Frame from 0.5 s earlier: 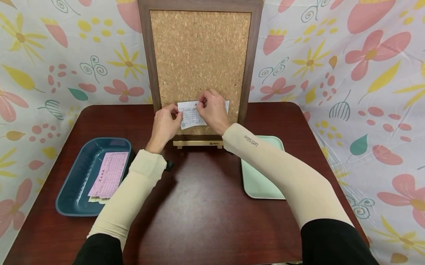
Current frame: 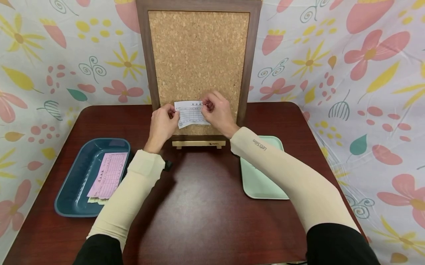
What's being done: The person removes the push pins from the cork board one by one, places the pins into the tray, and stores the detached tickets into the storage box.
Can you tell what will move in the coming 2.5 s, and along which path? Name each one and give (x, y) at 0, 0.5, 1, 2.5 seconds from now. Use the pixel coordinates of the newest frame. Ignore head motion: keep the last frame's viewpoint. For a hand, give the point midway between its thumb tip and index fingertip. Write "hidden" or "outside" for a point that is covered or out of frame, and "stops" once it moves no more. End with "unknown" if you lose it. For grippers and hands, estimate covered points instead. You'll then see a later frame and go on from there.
white paper ticket: (199, 113) (194, 116) (180, 121) (97, 159)
small push pin: hidden (214, 109) (226, 123) (258, 154)
left hand: (184, 112) (178, 116) (164, 123) (74, 175)
right hand: (212, 106) (222, 110) (235, 123) (266, 155)

